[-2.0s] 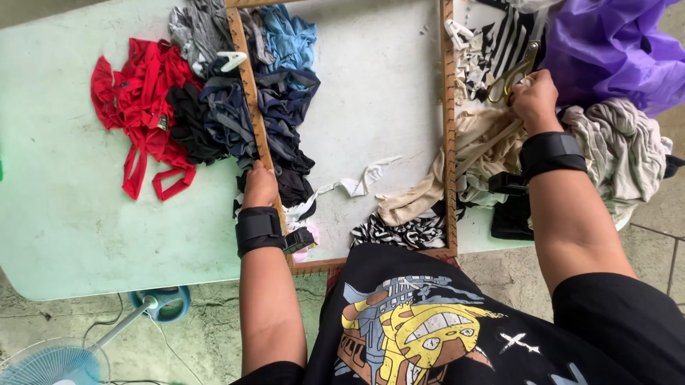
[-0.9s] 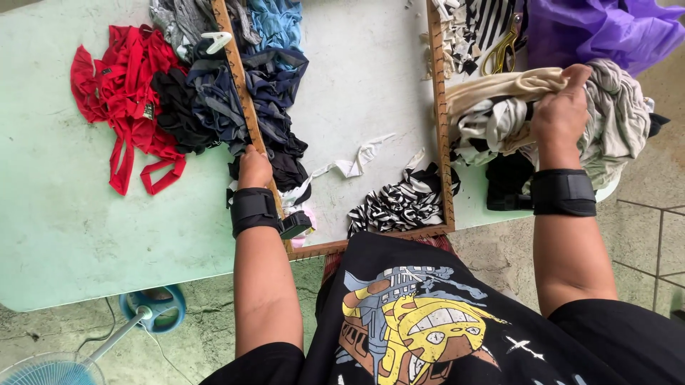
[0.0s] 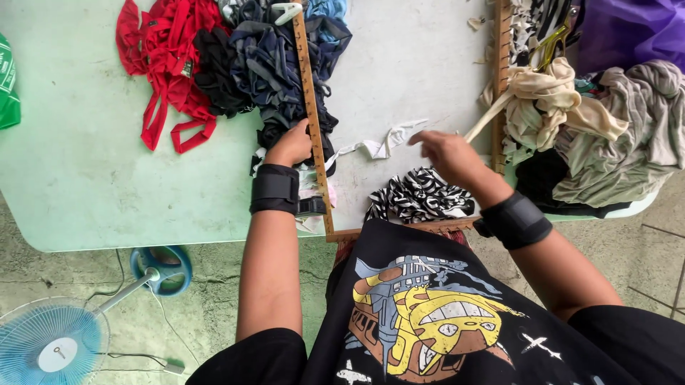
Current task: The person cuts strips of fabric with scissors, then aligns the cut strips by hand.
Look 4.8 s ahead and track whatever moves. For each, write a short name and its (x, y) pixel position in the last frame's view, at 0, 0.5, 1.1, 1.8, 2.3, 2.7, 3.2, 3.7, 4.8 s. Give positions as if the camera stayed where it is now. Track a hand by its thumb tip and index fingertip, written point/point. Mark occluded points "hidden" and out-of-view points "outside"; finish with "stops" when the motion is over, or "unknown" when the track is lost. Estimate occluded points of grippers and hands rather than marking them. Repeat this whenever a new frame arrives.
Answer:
wooden loom frame: (407, 88) (417, 88) (428, 72) (431, 65) (431, 76) (418, 80) stops
cream fabric strip bundle: (546, 98) (554, 101) (562, 93) (563, 79) (562, 90) (553, 95) stops
black fabric strip bundle: (305, 144) (305, 144) (305, 144) (305, 144) (305, 144) (324, 130) (293, 121) (296, 122) (302, 127)
navy fabric strip bundle: (280, 62) (289, 64) (289, 54) (298, 57) (270, 78) (246, 75) stops
left hand: (309, 136)/(305, 122) (299, 137)/(308, 108) (316, 99)/(308, 52) (304, 77)/(298, 40) (269, 99)/(242, 54) (318, 156)/(320, 125) (262, 111)/(267, 101) (283, 119)/(278, 109) (276, 103)/(271, 94)
right hand: (427, 148)/(410, 142) (350, 171)/(312, 149) (352, 173)/(334, 145) (353, 174)/(338, 149) (351, 175)/(337, 150) (368, 162)/(346, 126) (395, 152)/(383, 118) (397, 135)/(387, 111) (397, 132)/(386, 111)

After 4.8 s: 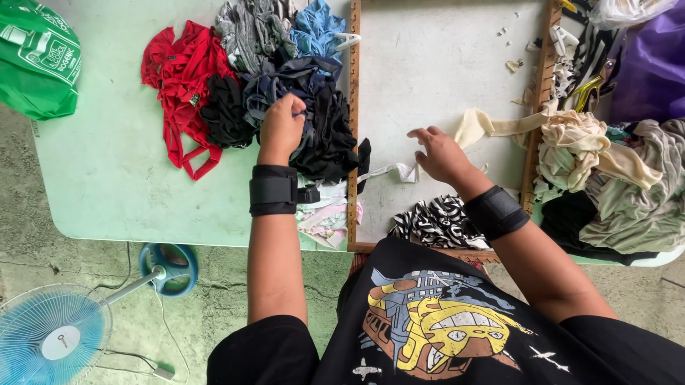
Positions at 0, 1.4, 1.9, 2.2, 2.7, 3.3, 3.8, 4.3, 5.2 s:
black fabric strip bundle: (326, 141) (352, 138) (340, 133) (339, 134) (324, 109) (341, 89) (361, 106) (379, 114) (319, 129)
left hand: (303, 115)/(300, 107) (341, 153)/(339, 149) (242, 82)/(242, 82) (257, 73)/(250, 85) (278, 47)/(273, 35) (323, 77)/(330, 92) (334, 105)/(325, 115) (372, 132)/(370, 132) (389, 145)/(401, 105)
right hand: (418, 154)/(409, 134) (490, 58)/(487, 62) (488, 101)/(499, 93) (579, 62)/(563, 76) (401, 123)/(405, 89) (331, 145)/(324, 115) (470, 116)/(464, 107) (485, 130)/(482, 125) (430, 146)/(426, 134)

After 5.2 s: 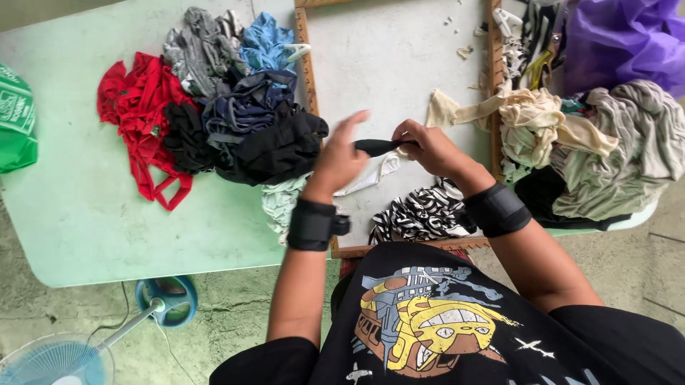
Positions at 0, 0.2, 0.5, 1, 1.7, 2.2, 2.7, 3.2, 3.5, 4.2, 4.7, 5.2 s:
left hand: (360, 152)/(366, 112) (405, 147)/(410, 110) (399, 140)/(396, 145) (393, 151)/(395, 149) (404, 136)/(403, 147) (386, 144)/(380, 149) (417, 141)/(411, 136) (401, 125)/(397, 129) (399, 134)/(395, 107) (404, 127)/(406, 132) (414, 126)/(411, 124) (404, 132)/(400, 133)
right hand: (400, 148)/(395, 137) (413, 141)/(409, 135) (433, 131)/(428, 128) (428, 132)/(423, 129) (414, 139)/(413, 124) (409, 148)/(409, 145) (420, 135)/(418, 135) (411, 137)/(409, 125) (416, 128)/(412, 127) (422, 119)/(418, 119) (417, 125)/(413, 124) (415, 125)/(414, 126)

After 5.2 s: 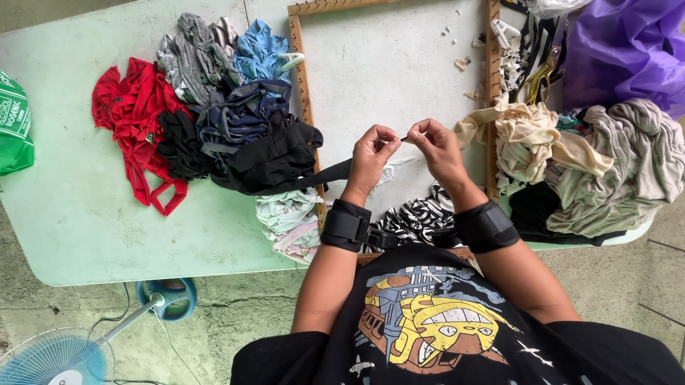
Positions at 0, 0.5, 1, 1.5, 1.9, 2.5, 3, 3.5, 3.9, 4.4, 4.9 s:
left hand: (400, 141)/(395, 142) (404, 145)/(400, 142) (392, 140)/(394, 140) (386, 137)/(389, 138) (400, 147)/(401, 145) (395, 147)/(395, 146) (397, 149)/(394, 149) (398, 139)/(395, 137) stops
right hand: (411, 134)/(410, 134) (405, 133)/(402, 137) (396, 152)/(400, 142) (396, 161)/(399, 154) (406, 143)/(405, 142) (402, 150)/(399, 142) (398, 144)/(399, 143) (402, 140)/(405, 140) (404, 137)/(403, 133) (405, 143)/(406, 141) (407, 149)/(407, 149)

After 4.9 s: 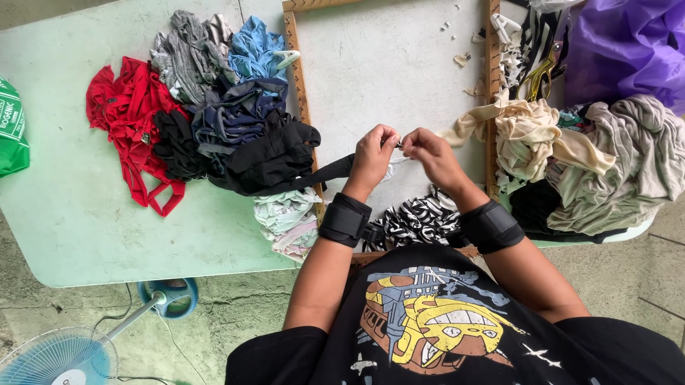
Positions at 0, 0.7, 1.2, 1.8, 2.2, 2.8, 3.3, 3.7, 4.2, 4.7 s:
wooden loom frame: (400, 123) (400, 123) (400, 123) (400, 123) (400, 123) (400, 123) (400, 123) (400, 123) (385, 80) (387, 83)
cream fabric strip bundle: (528, 133) (528, 133) (528, 133) (528, 133) (528, 133) (528, 133) (498, 119) (501, 120) (500, 127) (500, 127)
black fabric strip bundle: (274, 155) (272, 153) (274, 153) (270, 154) (266, 154) (260, 142) (246, 141) (248, 148) (253, 157) (256, 158)
left hand: (395, 134)/(392, 136) (399, 157)/(388, 162) (395, 158)/(402, 155) (402, 166)/(400, 176) (399, 166)/(398, 178) (406, 156)/(407, 161) (386, 143)/(382, 145) (412, 143)/(403, 134) (424, 69)/(426, 48) (450, 50)/(454, 48)
right hand: (407, 146)/(407, 146) (410, 160)/(411, 169) (405, 156)/(405, 161) (400, 169)/(418, 178) (410, 161)/(428, 173) (408, 157)/(410, 153) (457, 113)/(473, 88) (470, 111)/(474, 92) (458, 99)/(472, 87) (462, 104)/(478, 90)

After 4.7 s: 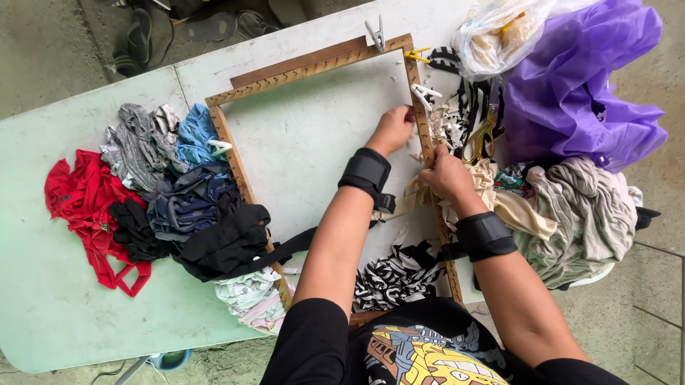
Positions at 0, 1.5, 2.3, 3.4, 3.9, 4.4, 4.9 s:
gold-handled scissors: (485, 124) (492, 135) (479, 166) (373, 186) (373, 212) (402, 195) (429, 183)
black fabric strip bundle: (225, 243) (227, 250) (216, 261) (199, 278) (201, 272) (208, 257) (207, 256)
left hand: (408, 118)/(412, 114) (372, 192)/(373, 193) (361, 208)/(357, 204) (366, 228)/(362, 223) (352, 195)/(351, 193) (386, 175)/(386, 171) (377, 174)/(372, 169)
right hand: (422, 175)/(438, 159) (476, 160)/(495, 152) (479, 197)/(487, 171) (366, 233)/(379, 190) (375, 261)/(382, 215) (397, 237)/(408, 199) (415, 214)/(428, 186)

